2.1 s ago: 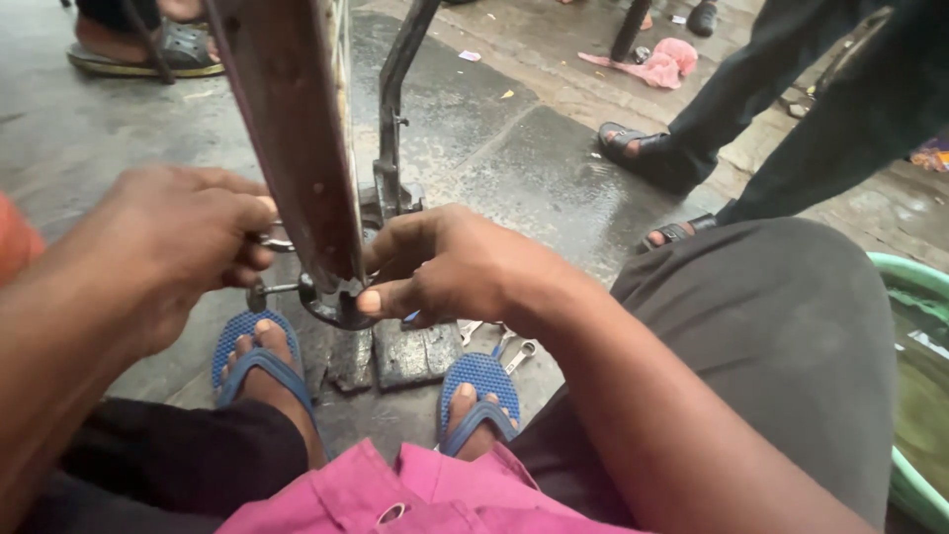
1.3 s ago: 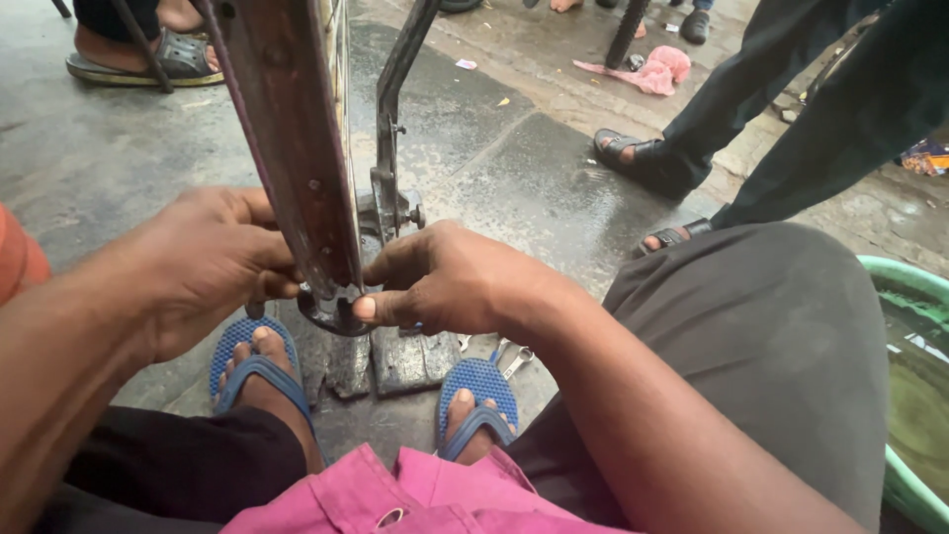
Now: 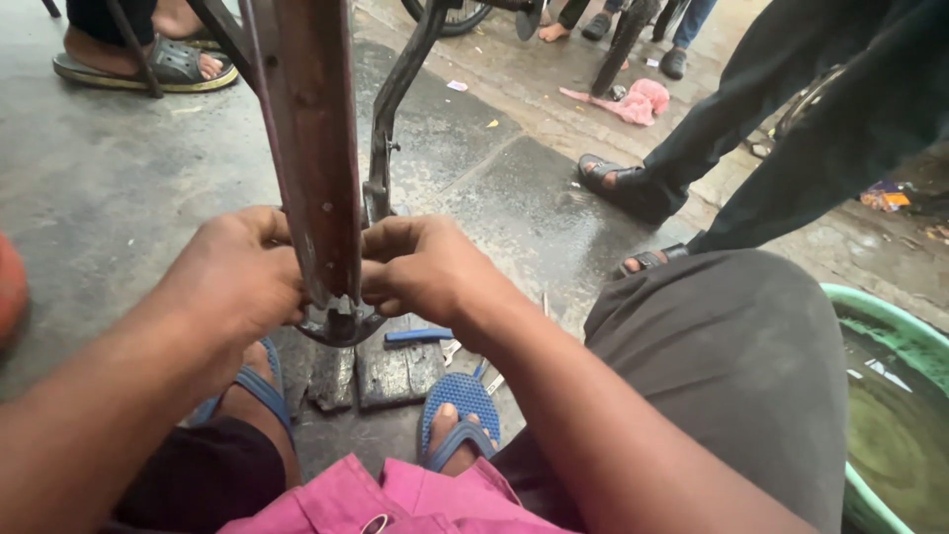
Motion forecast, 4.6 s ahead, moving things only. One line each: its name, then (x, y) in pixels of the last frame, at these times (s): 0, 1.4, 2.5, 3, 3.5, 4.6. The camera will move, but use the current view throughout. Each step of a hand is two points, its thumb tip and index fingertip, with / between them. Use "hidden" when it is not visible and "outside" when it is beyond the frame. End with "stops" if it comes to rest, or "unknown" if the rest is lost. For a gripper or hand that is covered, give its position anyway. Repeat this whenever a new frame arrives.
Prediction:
bicycle wheel with bare rusty rim: (316, 141) (349, 127) hidden hidden (319, 129) (360, 119)
round metal spoke key: hidden (315, 271) (493, 177) (499, 173) (485, 164) (483, 176)
left hand: (353, 266)/(340, 262) (340, 327)/(320, 281) unknown
right hand: (345, 269)/(348, 263) (343, 346)/(341, 260) (496, 176)/(492, 146) (493, 192)/(517, 164) (488, 168)/(486, 151) (488, 179)/(482, 160)

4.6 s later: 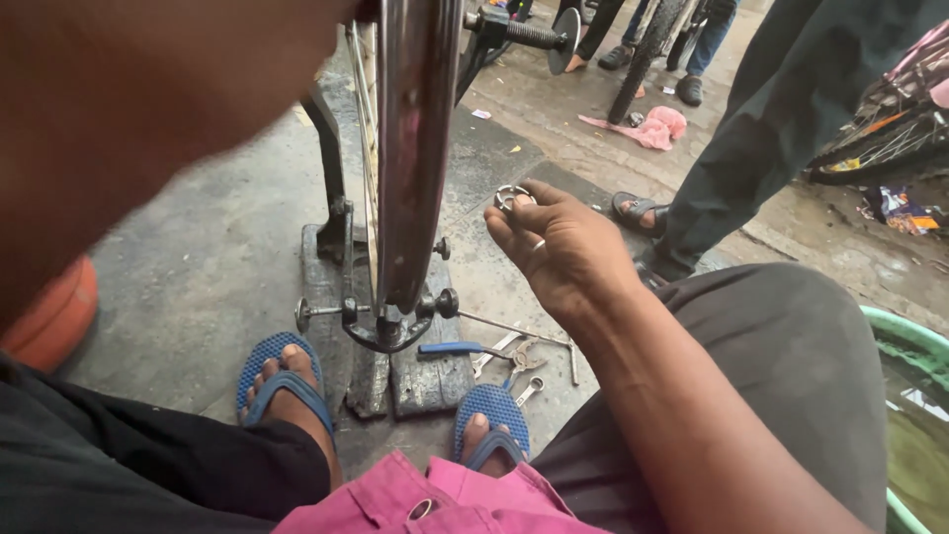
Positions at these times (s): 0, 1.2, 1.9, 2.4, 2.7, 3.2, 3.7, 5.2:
left hand: (192, 36)/(205, 58) (206, 102)/(230, 95) (250, 11)/(263, 39) (258, 19)/(255, 32) (335, 371)/(328, 343) (330, 300)/(307, 271) (300, 246)/(316, 207) (367, 338)/(326, 294)

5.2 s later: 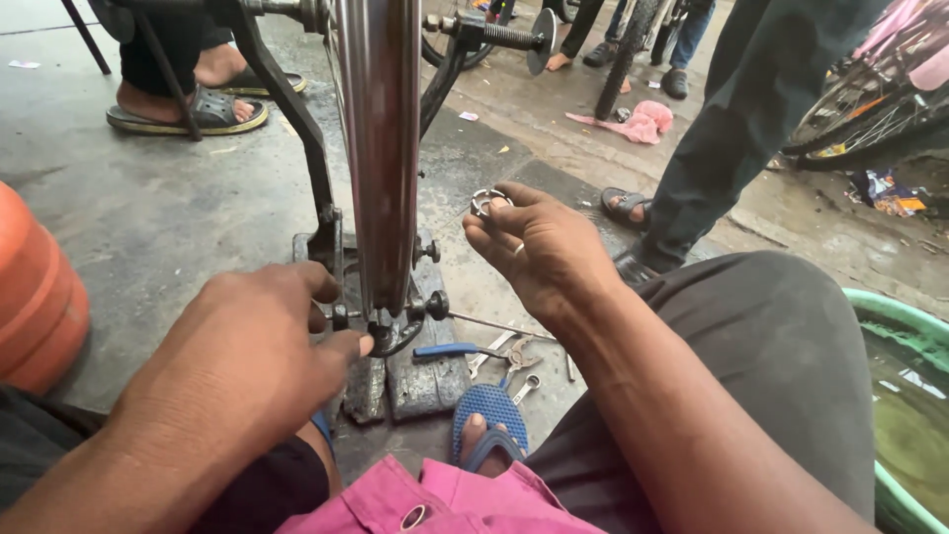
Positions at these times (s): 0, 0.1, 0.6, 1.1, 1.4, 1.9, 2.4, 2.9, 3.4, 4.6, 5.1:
left hand: (357, 344)/(315, 302) (359, 343)/(323, 303) (385, 158)/(350, 198) (354, 340)/(329, 294) (390, 332)/(330, 246) (346, 13)/(344, 68) outside/(314, 114) (386, 87)/(369, 139) (362, 2)/(368, 25) (390, 255)/(383, 254) (319, 196)/(316, 206)

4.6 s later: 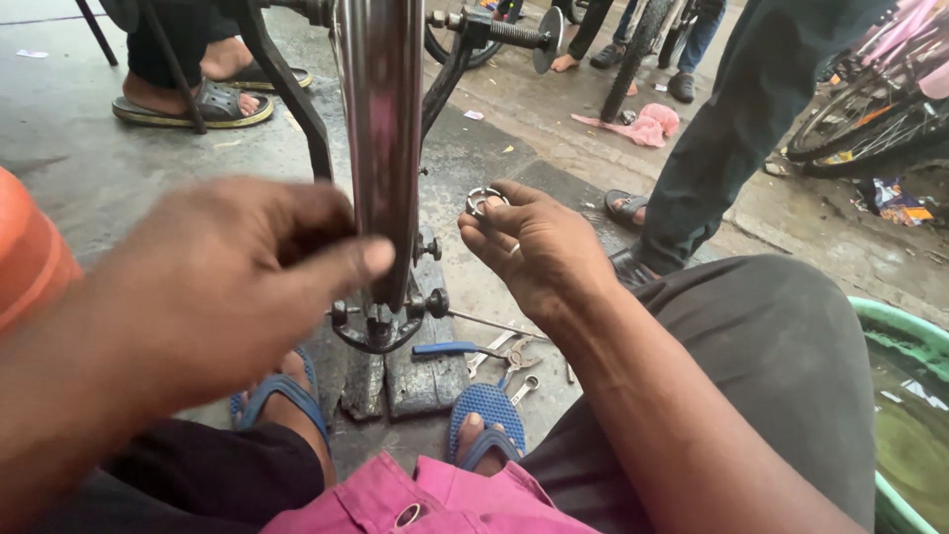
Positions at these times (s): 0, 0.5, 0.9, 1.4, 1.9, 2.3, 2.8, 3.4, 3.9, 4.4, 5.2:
bicycle wheel with bare rusty rim: (384, 151) (374, 148) (350, 153) (337, 169) (354, 183) (357, 186) (368, 173) (356, 168) (363, 173) (358, 184) (337, 171)
round metal spoke key: (486, 203) (480, 203) (476, 213) (405, 262) hidden hidden hidden hidden hidden hidden hidden
left hand: (392, 249)/(385, 248) (323, 191)/(319, 201) (372, 210)/(377, 213) (366, 197)/(366, 206) (368, 164)/(377, 184) (365, 166)/(376, 191) (382, 255)/(396, 269) (376, 273)/(362, 274) (338, 288)/(359, 257) (348, 234)/(375, 261) (321, 230)/(358, 244)
right hand: (488, 206)/(487, 184) (483, 202)/(483, 183) (487, 213)/(481, 191) (416, 258)/(406, 239) (390, 279)/(373, 264) (382, 274)/(374, 262) (374, 278)/(375, 262) (379, 277)/(380, 274) (355, 292)/(370, 289) (384, 339)/(377, 315) (388, 339)/(378, 312)

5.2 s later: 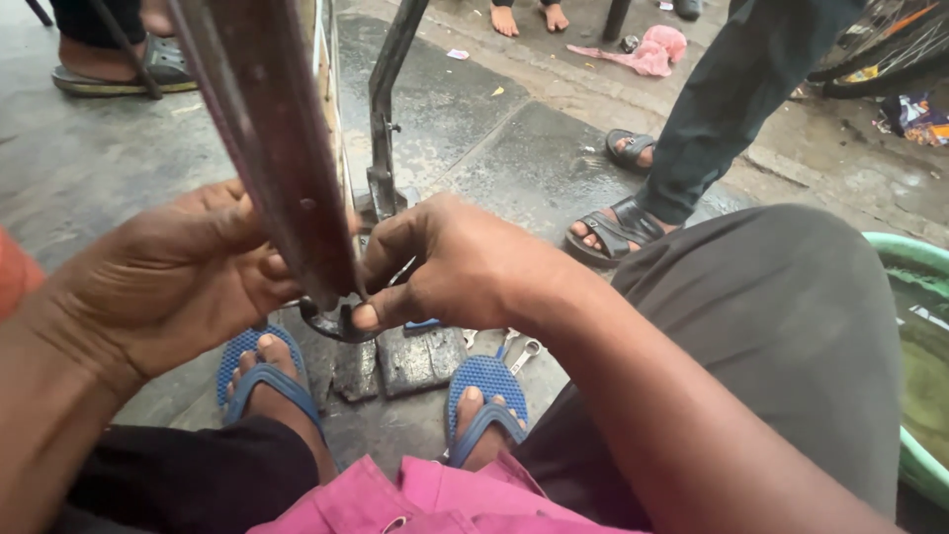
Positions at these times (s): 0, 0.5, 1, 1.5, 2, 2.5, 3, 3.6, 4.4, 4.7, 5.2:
bicycle wheel with bare rusty rim: (277, 136) (262, 138) (273, 147) (280, 138) (296, 133) (306, 137) (284, 152) (290, 160) (276, 142) (269, 124) (277, 109)
round metal spoke key: hidden hidden (347, 234) hidden hidden hidden (256, 227) hidden hidden hidden hidden
left hand: (270, 209)/(321, 222) (311, 237)/(341, 224) (313, 245)/(341, 222) (287, 215)/(321, 238) (335, 253)/(342, 252) (325, 258)/(330, 244) (272, 234)/(311, 218) (310, 222)/(336, 210) (292, 209)/(299, 238) (294, 235)/(295, 256) (340, 203)/(334, 239)
right hand: (363, 329)/(353, 298) (361, 328)/(353, 296) (363, 327)/(355, 296) (361, 328)/(352, 295) (356, 334)/(343, 291) (364, 329)/(349, 290) (357, 332)/(352, 289) (358, 336)/(344, 295) (355, 343)/(343, 297) (347, 343)/(344, 310) (343, 343)/(343, 307)

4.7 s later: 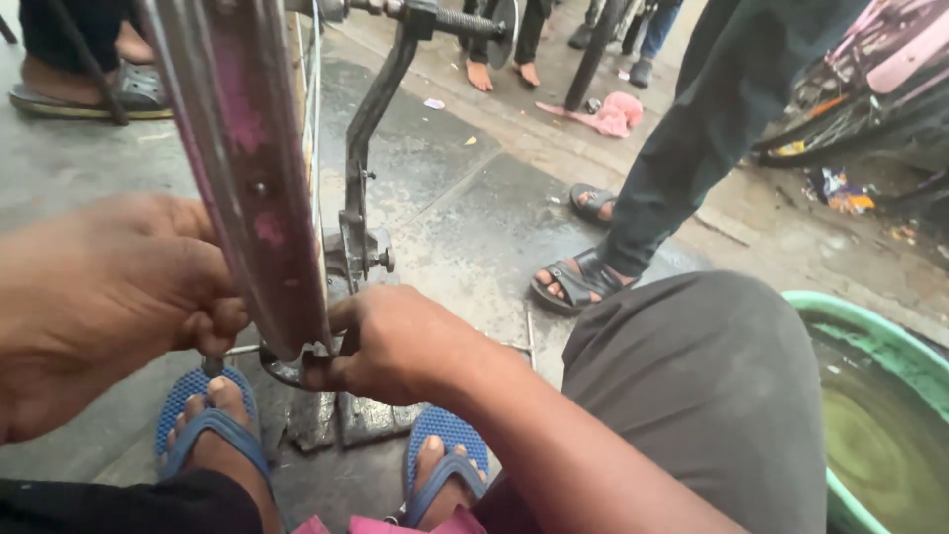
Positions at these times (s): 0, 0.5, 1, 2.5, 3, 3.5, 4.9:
bicycle wheel with bare rusty rim: (252, 171) (261, 158) (264, 165) hidden hidden (303, 205) (297, 185)
left hand: (268, 277)/(266, 297) (316, 249)/(307, 282) (276, 257)/(271, 267) unknown
right hand: (313, 385)/(311, 351) (308, 385)/(310, 348) (319, 401)/(323, 319) (339, 503)/(295, 454) (340, 489)/(315, 470) (346, 484)/(319, 474) (353, 491)/(325, 485)

